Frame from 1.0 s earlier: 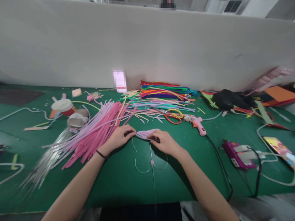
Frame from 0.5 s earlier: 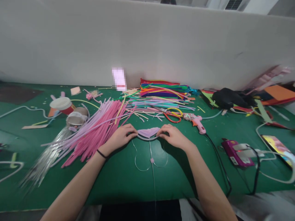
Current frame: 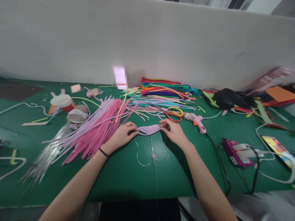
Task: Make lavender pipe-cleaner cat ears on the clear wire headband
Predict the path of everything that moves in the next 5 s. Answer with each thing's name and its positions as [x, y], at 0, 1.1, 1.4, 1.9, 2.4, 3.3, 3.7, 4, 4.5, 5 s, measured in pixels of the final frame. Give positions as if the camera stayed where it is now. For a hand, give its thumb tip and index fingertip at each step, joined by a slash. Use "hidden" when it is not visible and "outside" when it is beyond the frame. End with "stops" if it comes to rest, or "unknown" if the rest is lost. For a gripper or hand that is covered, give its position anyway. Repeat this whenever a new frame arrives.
long lavender pipe cleaner: hidden hidden hidden hidden hidden [96, 111] [131, 123] [137, 127] [138, 128] [154, 124]
left hand: [139, 132]/[140, 133] [134, 125]/[135, 124] [133, 125]/[136, 124] [123, 118]/[125, 115] [108, 115]/[107, 113] [99, 113]/[97, 115] [128, 126]/[131, 123] [136, 131]/[139, 127] [139, 133]/[143, 130] [138, 132]/[142, 130]
right hand: [162, 128]/[160, 123] [162, 118]/[160, 118] [160, 118]/[159, 117] [163, 116]/[163, 114] [165, 116]/[164, 116] [165, 116]/[163, 116] [149, 128]/[148, 124] [149, 127]/[148, 126] [147, 130]/[145, 127] [158, 122]/[156, 120]

